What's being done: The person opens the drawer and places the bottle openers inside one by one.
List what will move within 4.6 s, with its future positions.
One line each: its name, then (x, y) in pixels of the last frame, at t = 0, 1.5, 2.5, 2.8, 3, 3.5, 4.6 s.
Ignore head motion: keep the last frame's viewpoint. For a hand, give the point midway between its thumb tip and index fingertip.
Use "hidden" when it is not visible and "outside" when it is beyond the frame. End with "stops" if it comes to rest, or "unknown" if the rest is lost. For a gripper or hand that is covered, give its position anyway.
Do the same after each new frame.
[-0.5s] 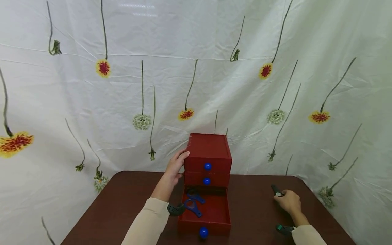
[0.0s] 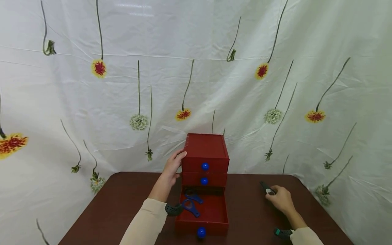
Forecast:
black bottle opener: (268, 190) (242, 191) (215, 194) (209, 202) stops
right hand: (261, 191) (234, 192) (208, 195) (207, 195) (207, 196) (201, 212) (193, 236)

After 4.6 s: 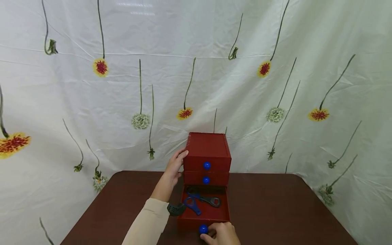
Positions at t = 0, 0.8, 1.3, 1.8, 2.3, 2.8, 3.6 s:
red drawer with blue knob: (205, 213) (206, 207) (206, 202) (206, 200) (206, 196) (206, 194) hidden
right hand: (195, 236) (196, 225) (197, 215) (197, 209) (198, 203) (198, 199) unknown

